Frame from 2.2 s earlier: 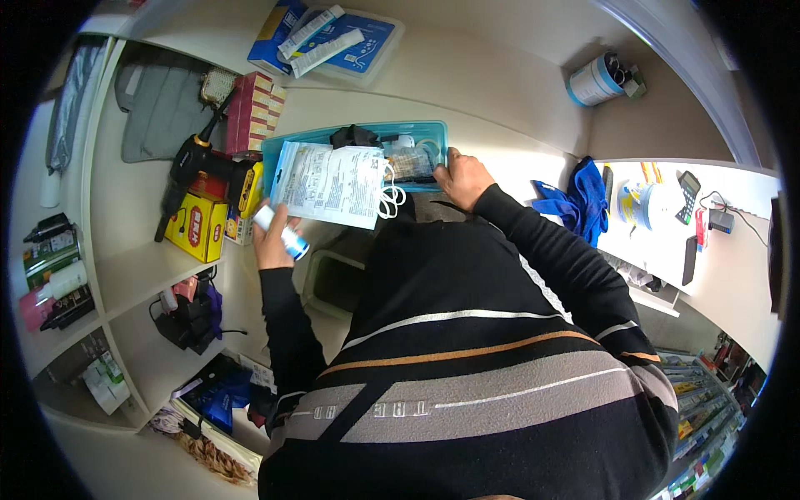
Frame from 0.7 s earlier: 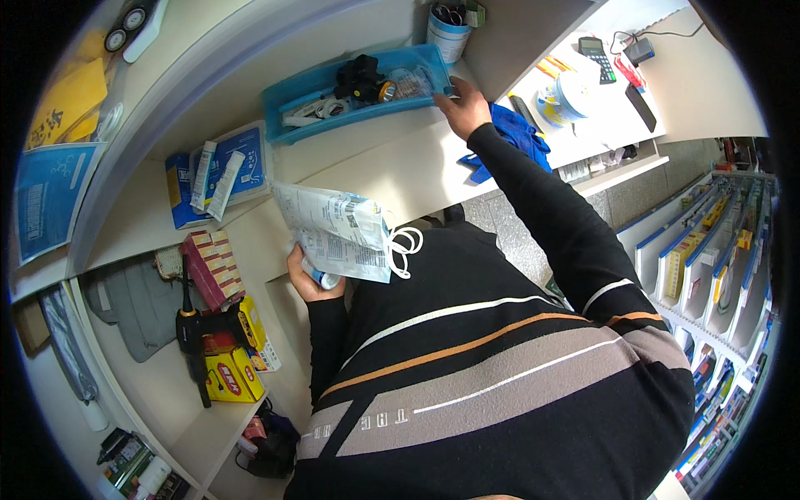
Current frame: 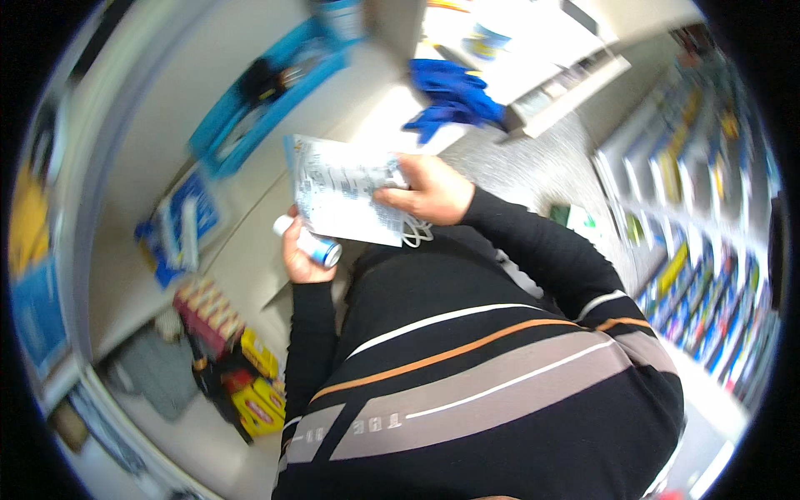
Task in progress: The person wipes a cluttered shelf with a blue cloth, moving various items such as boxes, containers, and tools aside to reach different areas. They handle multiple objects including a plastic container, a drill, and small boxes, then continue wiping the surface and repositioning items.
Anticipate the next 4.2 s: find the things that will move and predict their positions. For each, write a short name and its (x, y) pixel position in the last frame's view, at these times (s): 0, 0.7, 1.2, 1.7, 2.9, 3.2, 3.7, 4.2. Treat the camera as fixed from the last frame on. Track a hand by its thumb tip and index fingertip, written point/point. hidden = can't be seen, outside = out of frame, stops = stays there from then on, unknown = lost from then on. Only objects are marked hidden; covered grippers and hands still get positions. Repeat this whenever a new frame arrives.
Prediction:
face mask packet with white loops: (350, 190) (545, 89) stops
white bottle with blue label: (309, 241) (514, 133) (474, 141) (373, 43) (363, 32) stops
blue cloth: (452, 97) (452, 97) (452, 97) (452, 97) (452, 97) (452, 97) (371, 137) (355, 158)
white and blue tube: (189, 234) (189, 234) (189, 234) (189, 234) (188, 209) (164, 207) (175, 217) (175, 217)
left hand: (297, 221)/(298, 205) (468, 134)/(453, 118) (417, 138)/(424, 129) (222, 254)/(209, 247) (202, 215)/(178, 198) (173, 214)/(156, 210) (245, 186)/(237, 168) (357, 227)/(350, 216)
right hand: (376, 198)/(370, 173) (548, 98)/(537, 103) (448, 181)/(434, 145) (361, 61)/(381, 48) (341, 156)/(336, 150) (373, 171)/(363, 162) (381, 169)/(369, 154) (360, 184)/(342, 169)

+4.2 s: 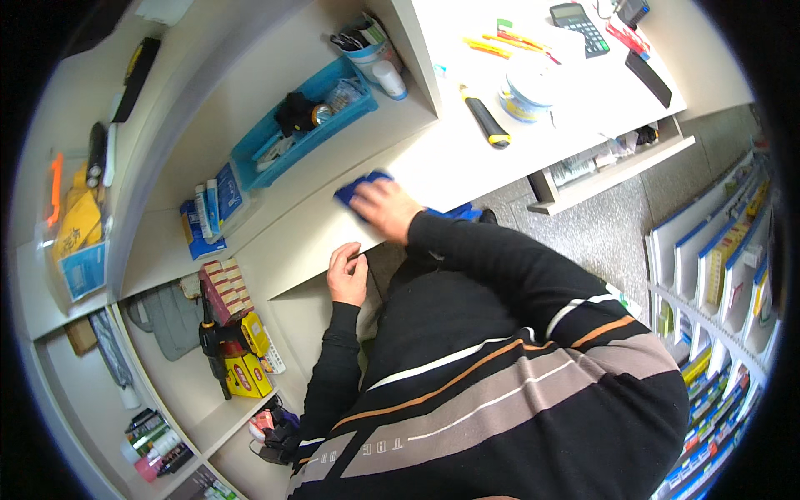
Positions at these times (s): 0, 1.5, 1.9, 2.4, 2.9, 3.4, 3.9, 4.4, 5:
blue cloth: (372, 196) (380, 210) (394, 164) (386, 172) (387, 168) (387, 168) (410, 162) (408, 162) (385, 176)
roll of black tape: hidden (170, 36) (137, 271) (246, 237) (274, 263) (231, 192) (223, 184) stops
left hand: (360, 258)/(357, 246) (163, 50)/(165, 22) (134, 304)/(119, 259) (239, 257)/(231, 223) (286, 280)/(276, 241) (244, 197)/(245, 186) (226, 224)/(222, 210) (110, 157)/(125, 123) (102, 142)/(109, 117)
right hand: (372, 220)/(358, 204) (387, 230)/(378, 185) (414, 178)/(403, 137) (353, 196)/(351, 151) (278, 240)/(280, 228) (288, 210)/(283, 190) (429, 164)/(427, 128) (421, 168)/(417, 132) (401, 182)/(384, 151)

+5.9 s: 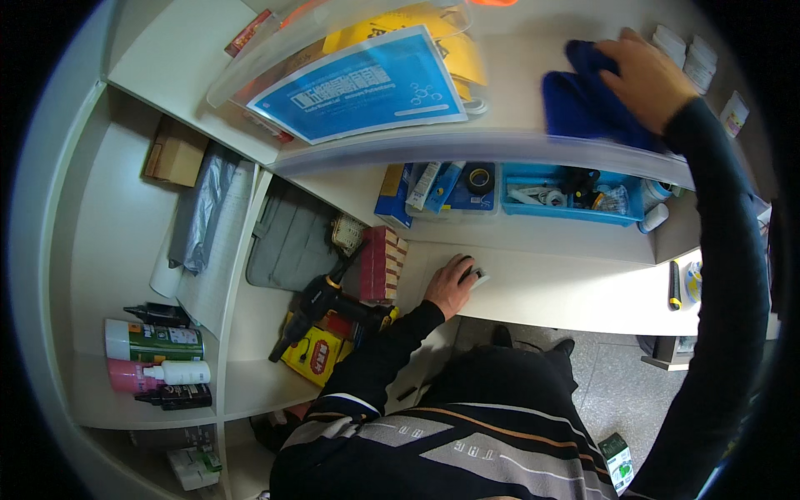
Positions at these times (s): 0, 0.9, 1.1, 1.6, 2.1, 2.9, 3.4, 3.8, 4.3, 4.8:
blue cloth: (594, 97) (563, 76) (563, 76) (563, 76) (563, 76) (563, 76) (539, 65) (349, 107) (420, 84) (357, 124)
clear storage box with orange handle: (356, 72) (352, 71) (344, 64) (354, 233) (600, 310) (612, 292) stops
red and white cigarette pack: hidden hidden hidden hidden (299, 97) (299, 97) (299, 97) (281, 64) (299, 94) (300, 90)
red and white cigarette pack: hidden hidden hidden hidden (270, 119) (270, 119) (270, 119) (278, 117) (288, 116) (288, 116)
left hand: (467, 292)/(472, 276) (198, 94)/(210, 91) (189, 70)/(200, 74) (107, 381)/(108, 312) (507, 352)/(515, 331) (359, 60)/(362, 48) (298, 35)/(302, 22) (301, 105)/(297, 79) (298, 105)/(309, 67) (299, 96)/(301, 67)
right hand: (605, 69)/(600, 49) outside outside (625, 397)/(640, 141) (663, 356)/(683, 317) (697, 247)/(689, 208) (566, 42)/(541, 12) (331, 100)/(329, 80) (423, 70)/(403, 50) (385, 122)/(349, 127)

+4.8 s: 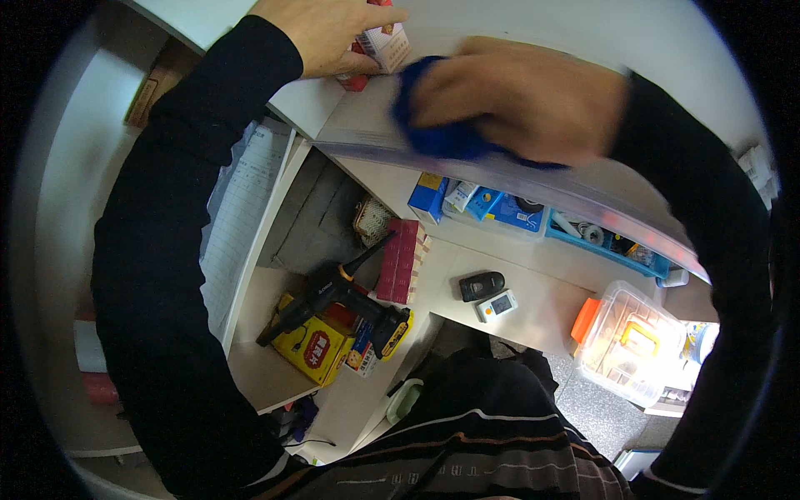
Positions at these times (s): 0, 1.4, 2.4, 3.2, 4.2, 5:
blue cloth: (444, 112) (694, 161) (755, 287) (651, 193) (745, 275) (750, 312)
small flat red box: hidden outside (441, 47) stops
red and white cigarette pack: (385, 45) (383, 45) (396, 30) stops
red and white cigarette pack: (355, 75) (352, 75) (364, 58) stops
long clear plastic strip: (544, 185) (544, 185) (629, 254) (555, 395) (549, 408) (576, 406)
left hand: (368, 51)/(382, 15) (355, 46)/(366, 25) (552, 257)/(560, 253) (543, 393)/(549, 390) (552, 427)/(560, 428) (576, 417)/(581, 408)
right hand: (487, 124)/(435, 114) (701, 150)/(690, 128) (758, 266)/(765, 214) (651, 211)/(654, 173) (730, 264)/(739, 236) (726, 290)/(741, 272)

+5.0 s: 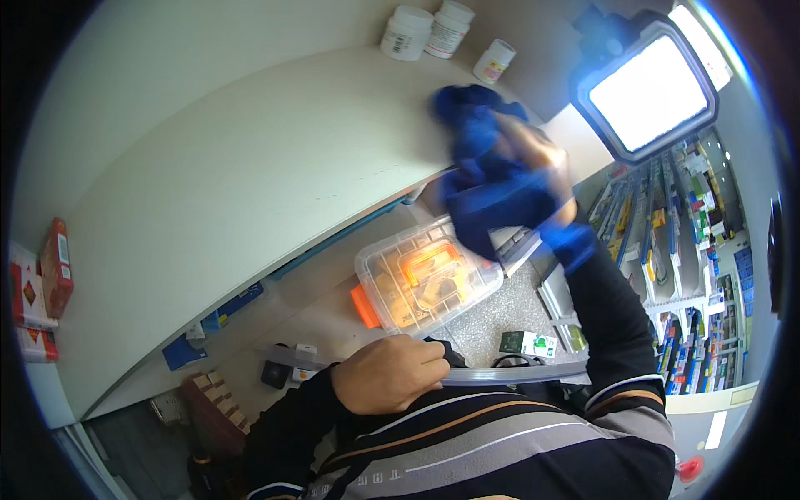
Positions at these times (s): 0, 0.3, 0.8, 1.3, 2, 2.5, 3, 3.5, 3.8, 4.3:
blue cloth: (490, 169) (265, 244) (328, 164) (340, 193) (368, 191) (490, 145) (122, 372) (470, 254) (495, 258) (449, 137)
long clear plastic strip: (431, 372) (457, 374) (435, 383) (444, 384) (437, 386) (405, 451) (320, 402) (350, 255) (362, 264) (362, 264)
wide white pill bottle: (406, 34) (406, 34) (406, 34) (406, 34) (406, 34) (406, 34) (406, 34) (406, 34) (406, 34) (372, 46)
tall white pill bottle with barcode: (448, 30) (448, 30) (448, 30) (448, 30) (448, 30) (448, 30) (448, 30) (448, 30) (448, 30) (408, 36)
left hand: (437, 386)/(431, 377) (435, 385)/(424, 374) (429, 401)/(420, 390) (444, 399)/(431, 390) (434, 406)/(427, 399) (405, 484)/(404, 482) (343, 407)/(339, 407) (285, 315)/(274, 310) (389, 265)/(407, 247) (413, 25)/(419, 2)
right hand: (448, 171)/(451, 138) (301, 249)/(281, 197) (256, 159)/(241, 114) (285, 187)/(249, 159) (406, 170)/(369, 131) (484, 143)/(455, 114) (152, 335)/(114, 322) (481, 267)/(475, 239) (512, 248)/(508, 204) (451, 68)/(456, 58)

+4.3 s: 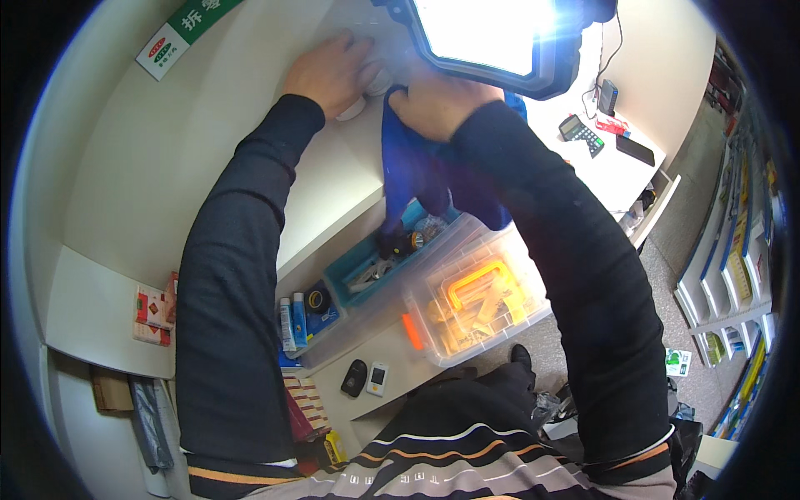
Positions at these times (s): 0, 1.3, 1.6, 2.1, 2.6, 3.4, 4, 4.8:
blue cloth: (438, 156) (300, 219) (345, 192) (393, 121) (376, 180) (420, 178) (429, 96) (401, 313)
wide white pill bottle: (350, 105) (175, 281) stops
tall white pill bottle with barcode: (375, 80) (185, 243) stops
right hand: (395, 97)/(413, 79) (231, 195)/(223, 169) (290, 159)/(283, 147) (399, 106)/(393, 99) (366, 135)/(337, 121) (415, 152)/(377, 133) (381, 112)/(374, 97) (408, 347)/(404, 261)

